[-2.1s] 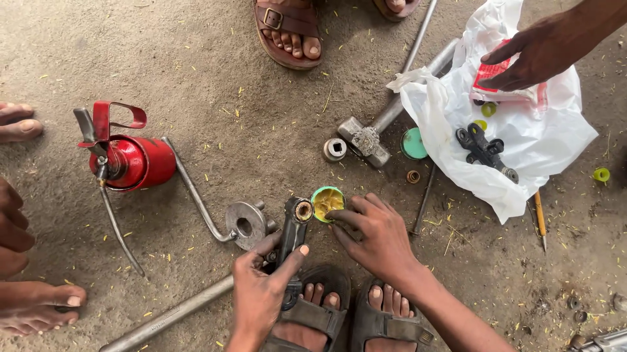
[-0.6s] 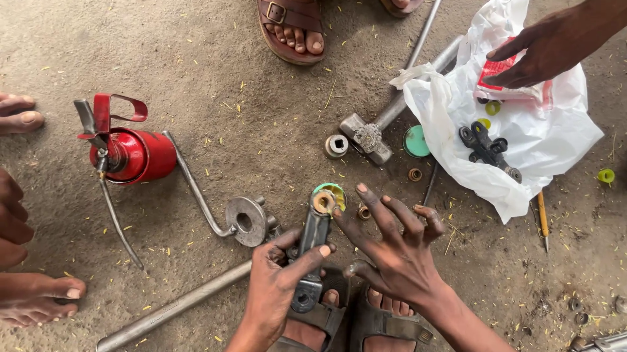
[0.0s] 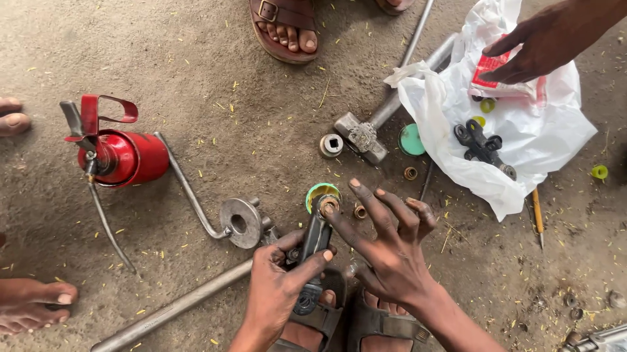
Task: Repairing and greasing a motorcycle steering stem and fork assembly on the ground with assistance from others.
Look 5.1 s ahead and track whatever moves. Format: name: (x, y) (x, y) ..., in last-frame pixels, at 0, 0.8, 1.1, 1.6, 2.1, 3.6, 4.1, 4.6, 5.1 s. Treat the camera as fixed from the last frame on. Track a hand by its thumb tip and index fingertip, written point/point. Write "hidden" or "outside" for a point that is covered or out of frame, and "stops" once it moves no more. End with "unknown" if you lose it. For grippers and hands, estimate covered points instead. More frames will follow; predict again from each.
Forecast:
black metal link arm with bronze bushing: (315, 246) (316, 244) (315, 243) (319, 247) (321, 245) (322, 241) (318, 235) (268, 213) (278, 222)
left hand: (327, 256)/(327, 245) (327, 259)/(326, 249) (326, 256)/(326, 243) (330, 262)/(330, 252) (330, 261)/(329, 248) (329, 258)/(317, 231) (321, 256)/(319, 218) (269, 236)/(247, 197) (257, 256)/(259, 207)
right hand: (344, 254)/(331, 212) (346, 260)/(339, 200) (331, 265)/(328, 202) (342, 263)/(340, 199) (341, 254)/(351, 189) (342, 257)/(338, 195) (355, 256)/(337, 205) (323, 225)/(319, 195) (323, 218)/(317, 202)

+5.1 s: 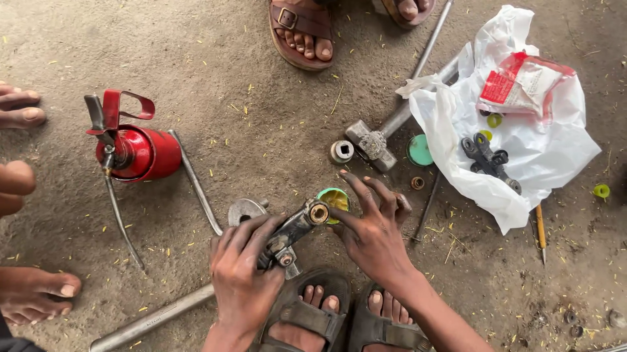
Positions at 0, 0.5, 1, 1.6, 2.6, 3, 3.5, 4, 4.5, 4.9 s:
black metal link arm with bronze bushing: (292, 233) (293, 234) (296, 234) (298, 234) (302, 235) (300, 230) (301, 233) (303, 232) (303, 231) (309, 231)
left hand: (269, 265)/(276, 217) (277, 261)/(279, 217) (281, 262)/(282, 218) (284, 261)/(286, 218) (289, 264)/(291, 217) (287, 258)/(287, 216) (290, 260)/(289, 215) (288, 259)/(292, 217) (289, 262)/(292, 214) (293, 262)/(297, 213)
right hand: (333, 232)/(329, 217) (342, 242)/(349, 215) (346, 249)/(338, 226) (324, 256)/(337, 208) (342, 253)/(350, 208) (350, 253)/(351, 220) (343, 247)/(351, 207) (361, 232)/(356, 209) (342, 244)/(335, 224) (350, 244)/(354, 203)

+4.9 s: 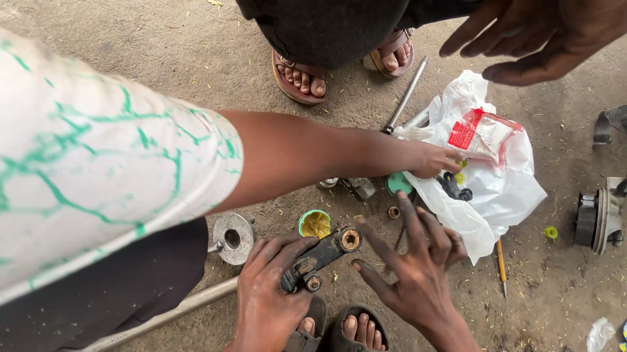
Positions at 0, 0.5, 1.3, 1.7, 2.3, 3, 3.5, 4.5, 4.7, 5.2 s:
black metal link arm with bronze bushing: (320, 256) (322, 257) (325, 263) (329, 262) (324, 260) (327, 263) stops
left hand: (303, 286)/(310, 239) (306, 284)/(311, 238) (310, 286)/(317, 244) (308, 292)/(319, 244) (310, 287)/(317, 246) (314, 289)/(319, 248) (310, 293)/(321, 246) (310, 291)/(320, 247) (312, 293)/(322, 250) (314, 286)/(319, 244)
right hand: (355, 269)/(361, 231) (352, 280)/(353, 240) (400, 274)/(372, 250) (379, 273)/(379, 242) (359, 296)/(363, 259) (360, 293)/(366, 254) (357, 293)/(363, 256) (366, 293)/(367, 265) (372, 277)/(369, 250) (382, 288)/(383, 254)

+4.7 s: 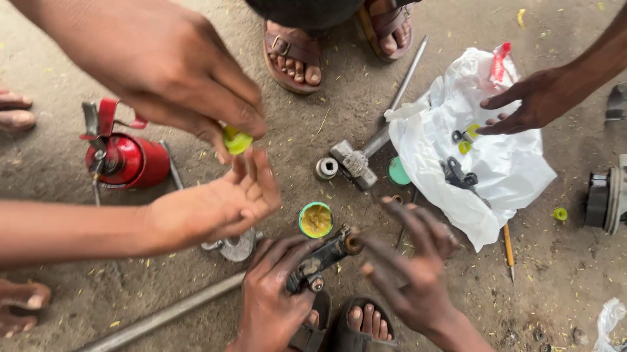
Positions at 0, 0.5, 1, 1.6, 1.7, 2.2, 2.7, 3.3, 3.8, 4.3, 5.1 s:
black metal link arm with bronze bushing: (322, 257) (321, 253) (323, 255) (330, 249) (335, 246) (355, 254) (377, 249) (422, 266) (405, 254) (389, 242) (379, 206)
small steel sleeve: (467, 137) (467, 137) (467, 137) (467, 137) (467, 137) hidden hidden hidden hidden (443, 126) (375, 177)
left hand: (304, 284)/(313, 241) (305, 278)/(310, 235) (308, 279)/(314, 236) (318, 268)/(323, 229) (318, 268)/(326, 228) (344, 280)/(347, 230) (369, 288)/(367, 251) (479, 179)/(480, 165) (474, 150)/(475, 153) (460, 126)/(459, 117) (373, 179)/(386, 166)
right hand: (364, 267)/(362, 240) (376, 278)/(377, 244) (371, 290)/(374, 252) (407, 244)/(383, 231) (411, 243)/(383, 232) (382, 284)/(365, 258) (366, 257)/(355, 238) (430, 258)/(408, 238) unknown

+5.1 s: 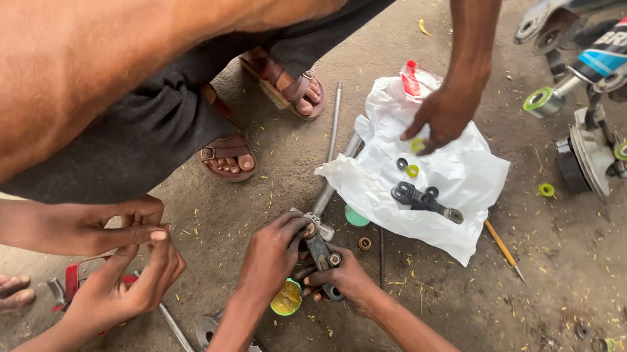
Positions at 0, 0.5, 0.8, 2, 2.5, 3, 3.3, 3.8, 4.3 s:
black metal link arm with bronze bushing: (320, 257) (321, 253) (323, 253) (323, 246) (321, 245) (320, 241) (325, 248) stops
small hammer with long steel handle: outside outside outside outside outside (245, 343) (274, 292) (274, 292) (278, 275)
left hand: (300, 237)/(307, 220) (296, 230)/(305, 225) (299, 227)/(305, 226) (274, 265)/(275, 233) outside unknown
right hand: (307, 280)/(303, 257) (311, 276)/(305, 256) (315, 276)/(308, 257) (313, 275)/(315, 255) (318, 270)/(316, 263) (317, 265)/(322, 264) (313, 267)/(320, 263) (315, 267)/(326, 258) (314, 268)/(327, 263)

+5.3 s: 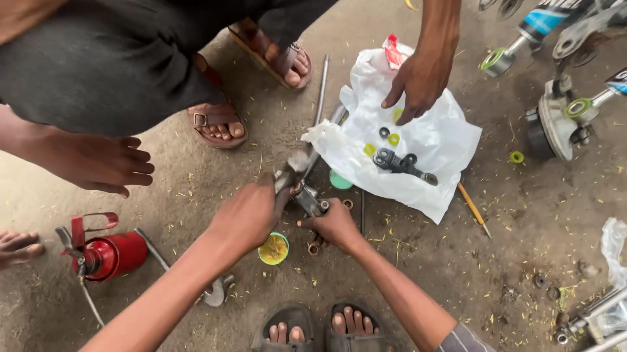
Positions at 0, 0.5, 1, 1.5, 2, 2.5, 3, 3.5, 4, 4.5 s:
black metal link arm with bronze bushing: (309, 202) (306, 200) (307, 202) (307, 201) (307, 201) (305, 200) (303, 198) (292, 181) (316, 208) (306, 198)
small hammer with long steel handle: (255, 212) (249, 219) (257, 226) (253, 215) (251, 215) (240, 268) (235, 337) (260, 293) stops
small black ring seal: (384, 132) (384, 132) (384, 132) (384, 132) (384, 132) (384, 132) (384, 132) (384, 132) (372, 123) (357, 113)
left hand: (285, 192)/(270, 189) (278, 190)/(263, 186) (282, 197)/(267, 191) (281, 193)/(266, 191) (283, 194)/(265, 187) (273, 241)/(261, 219) (251, 330)/(237, 314) (322, 201)/(326, 183) (379, 131)/(378, 135) (359, 121)/(365, 112)
right hand: (302, 222)/(319, 211) (301, 223)/(314, 217) (301, 222)/(314, 220) (300, 221)/(311, 219) (298, 222)/(311, 223) (296, 223)/(309, 226) (295, 225)/(302, 220) (300, 219)/(304, 207) stops

